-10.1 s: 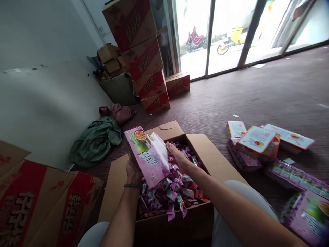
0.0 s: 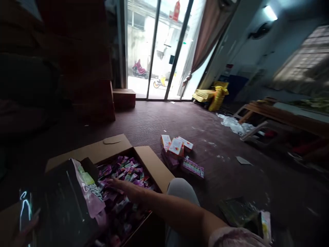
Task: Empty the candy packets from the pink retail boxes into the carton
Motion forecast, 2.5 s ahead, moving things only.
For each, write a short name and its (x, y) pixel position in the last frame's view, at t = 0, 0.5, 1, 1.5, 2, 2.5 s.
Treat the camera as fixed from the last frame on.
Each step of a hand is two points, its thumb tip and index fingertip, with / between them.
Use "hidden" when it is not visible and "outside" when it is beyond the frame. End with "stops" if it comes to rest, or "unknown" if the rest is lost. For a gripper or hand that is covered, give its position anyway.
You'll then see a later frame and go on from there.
purple passion fruit candy box: hidden (214, 159) (223, 177) (231, 193) (231, 193) hidden
pink grapefruit candy box: (175, 148) (175, 148) (175, 148) (177, 144) (168, 148) (141, 158)
right hand: (107, 190)/(105, 183) (226, 174)/(228, 161) unknown

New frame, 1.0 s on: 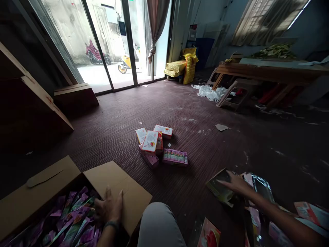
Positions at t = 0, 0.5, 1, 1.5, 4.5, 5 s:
purple passion fruit candy box: (203, 171) (215, 180) (215, 180) hidden hidden hidden
pink grapefruit candy box: (151, 142) (151, 139) (129, 159) outside hidden outside
left hand: (120, 187)/(108, 187) (115, 198)/(111, 188) (118, 196)/(113, 189) outside/(17, 238) unknown

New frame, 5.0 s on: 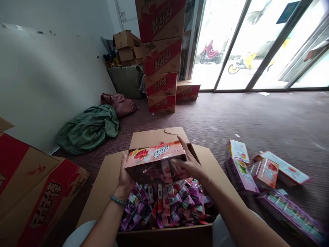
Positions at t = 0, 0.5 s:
pink grapefruit candy box: (156, 161) (153, 148)
left hand: (122, 153)/(137, 149) (131, 153)/(127, 143)
right hand: (176, 155)/(180, 133) (189, 144)/(186, 134)

